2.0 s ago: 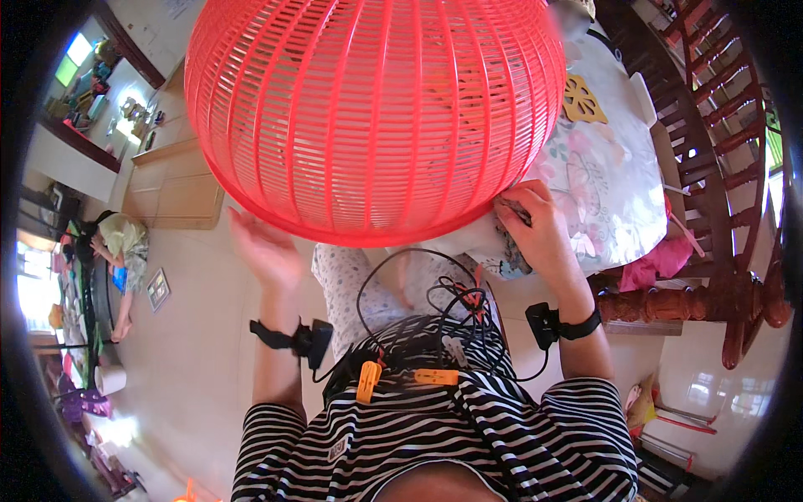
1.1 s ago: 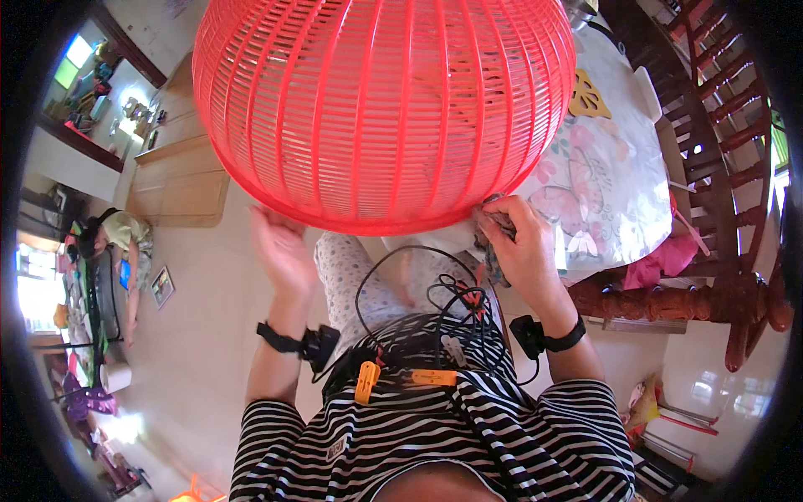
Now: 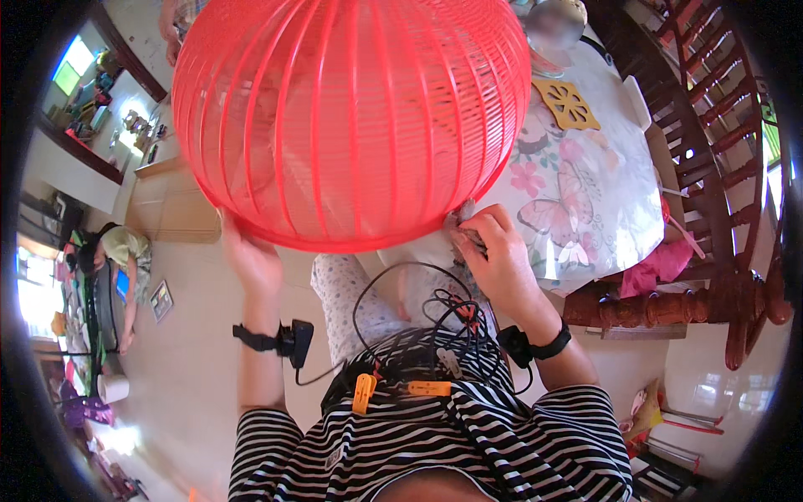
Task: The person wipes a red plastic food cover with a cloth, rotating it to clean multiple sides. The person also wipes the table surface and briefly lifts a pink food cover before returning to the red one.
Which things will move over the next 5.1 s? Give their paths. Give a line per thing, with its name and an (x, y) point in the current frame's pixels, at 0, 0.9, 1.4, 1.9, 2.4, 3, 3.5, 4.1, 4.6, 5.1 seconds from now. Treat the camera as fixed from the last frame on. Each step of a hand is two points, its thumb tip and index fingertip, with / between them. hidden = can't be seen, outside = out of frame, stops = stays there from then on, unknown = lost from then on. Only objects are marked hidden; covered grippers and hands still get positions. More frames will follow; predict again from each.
red plastic mesh food cover: (351, 113) (373, 121) (379, 120) (370, 116) (374, 103) (328, 73) (229, 2) (478, 142) (457, 133) (476, 90)
gray cleaning cloth: (464, 232) (468, 247) (468, 254) (439, 251) (443, 246) (493, 256) (532, 255) (687, 317) (606, 299) (573, 270)
left hand: (220, 211)/(232, 188) (301, 230)/(324, 207) (235, 182)/(249, 162) (313, 230)/(334, 210) (246, 192)/(265, 169) (152, 140)/(174, 113) unknown
right hand: (460, 237)/(465, 227) (459, 234)/(467, 227) (460, 230)/(467, 224) (432, 241)/(438, 231) (434, 236)/(440, 230) (504, 229)/(508, 224) (557, 221)/(551, 216) (708, 328)/(715, 310) (611, 299)/(623, 287) (580, 269)/(592, 256)

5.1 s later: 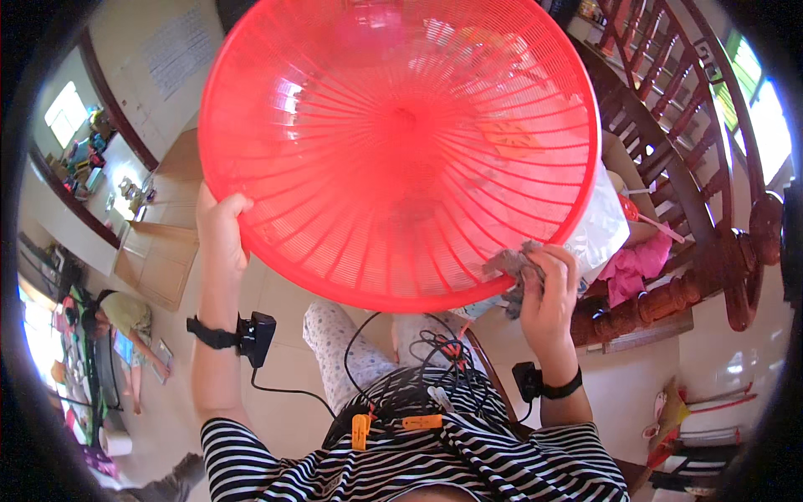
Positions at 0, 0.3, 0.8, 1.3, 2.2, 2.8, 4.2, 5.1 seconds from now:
red plastic mesh food cover: (399, 141) (381, 117) (371, 97) (337, 84) (332, 93) (297, 110) (125, 224) (187, 315)
gray cleaning cloth: (518, 274) (501, 267) (305, 114) (177, 95) (189, 159) (194, 78) (449, 135) (373, 241)
left hand: (244, 200)/(234, 163) (243, 215)/(217, 177) (256, 217)/(235, 179) (265, 243)/(239, 208) (255, 228)/(224, 209) (238, 242)/(214, 210) unknown
right hand: (526, 272)/(532, 256) (513, 249)/(516, 237) (297, 54)/(301, 38) (171, 68)/(163, 56) (146, 122)/(161, 109) outside (426, 36)/(427, 45) (389, 236)/(382, 216)

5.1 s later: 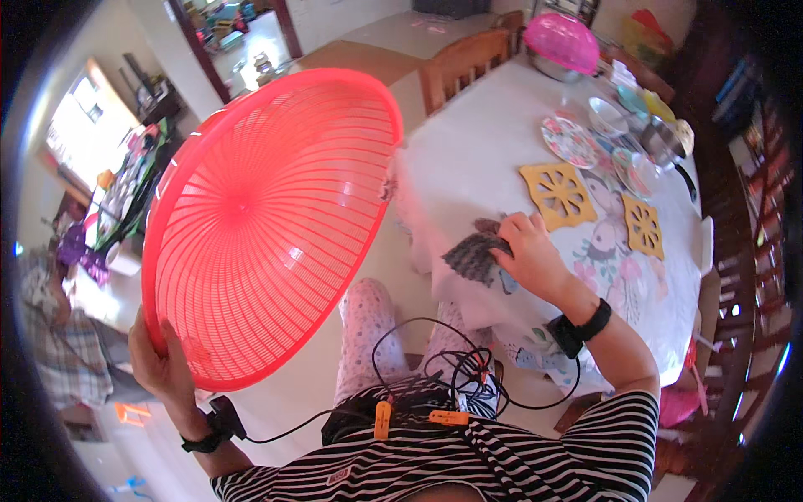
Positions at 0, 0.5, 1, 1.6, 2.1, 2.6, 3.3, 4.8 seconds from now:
red plastic mesh food cover: (263, 223) (227, 278) (211, 352) (209, 336) (213, 317) (228, 348) (203, 346) (197, 367)
gray cleaning cloth: (479, 254) (374, 185) (161, 296) (204, 203) (197, 213) (120, 326) (318, 230) (269, 306)
left hand: (159, 323)/(141, 305) (189, 382)/(171, 345) (144, 374)/(120, 341) (163, 397)/(140, 375) (144, 390)/(113, 371) (115, 337)/(95, 324) (110, 382)/(99, 380) (133, 338)/(114, 333)
right hand: (496, 258)/(501, 236) (378, 179)/(359, 153) (190, 332)/(137, 321) (207, 211)/(177, 179) (193, 231)/(173, 198) (135, 335)/(123, 317) (303, 236)/(315, 209) (277, 314)/(250, 279)

